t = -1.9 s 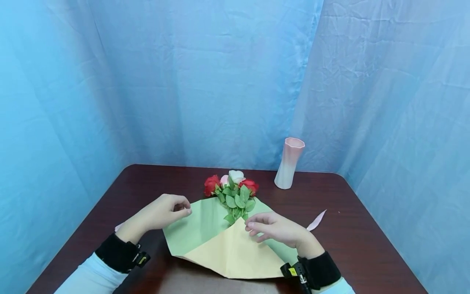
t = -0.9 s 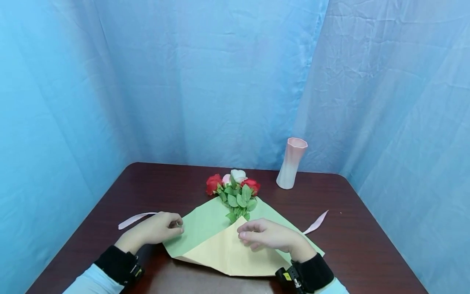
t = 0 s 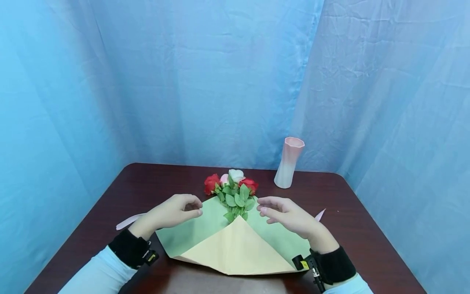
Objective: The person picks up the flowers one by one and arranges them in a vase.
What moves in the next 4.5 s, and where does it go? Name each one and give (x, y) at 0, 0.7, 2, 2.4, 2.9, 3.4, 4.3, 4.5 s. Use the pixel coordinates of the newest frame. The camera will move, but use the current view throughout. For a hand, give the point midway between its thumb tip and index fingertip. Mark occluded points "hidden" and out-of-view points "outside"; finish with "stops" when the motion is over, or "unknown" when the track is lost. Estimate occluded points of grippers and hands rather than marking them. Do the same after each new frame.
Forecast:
left hand: (204, 211) (212, 225) (211, 237) (207, 242) (205, 253) (210, 262) stops
right hand: (260, 206) (263, 224) (265, 240) (269, 244) (273, 254) (265, 260) (259, 266) (260, 266)

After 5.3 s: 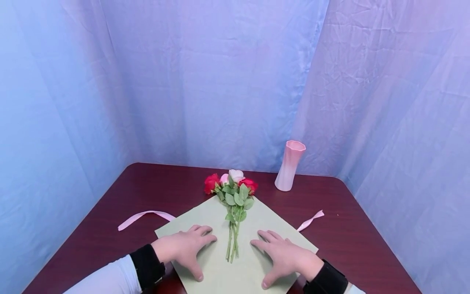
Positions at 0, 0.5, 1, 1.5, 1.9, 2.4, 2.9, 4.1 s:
green wrapping paper: (235, 249) (235, 251) (235, 251) (236, 251) (226, 247) (217, 244) stops
pink ribbon: (145, 212) (143, 216) (146, 218) (151, 221) (147, 218) (144, 216) stops
left hand: (212, 257) (211, 257) (211, 258) (212, 257) (205, 252) (198, 249) (198, 249) (216, 203)
right hand: (257, 262) (257, 262) (258, 261) (258, 261) (249, 257) (242, 255) (242, 254) (266, 205)

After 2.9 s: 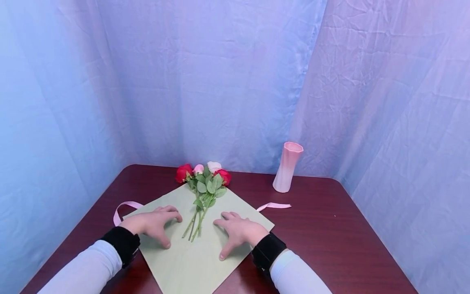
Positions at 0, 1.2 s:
left hand: (176, 235) (192, 191)
right hand: (218, 239) (238, 192)

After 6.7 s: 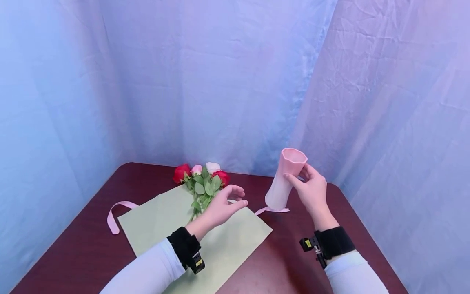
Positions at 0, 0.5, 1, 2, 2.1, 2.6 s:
pink and white vase: (285, 180) (284, 194) (280, 199) stops
left hand: (247, 197) (241, 208) (238, 210) (233, 208) (234, 208) (230, 201)
right hand: (291, 168) (291, 183) (286, 188) stops

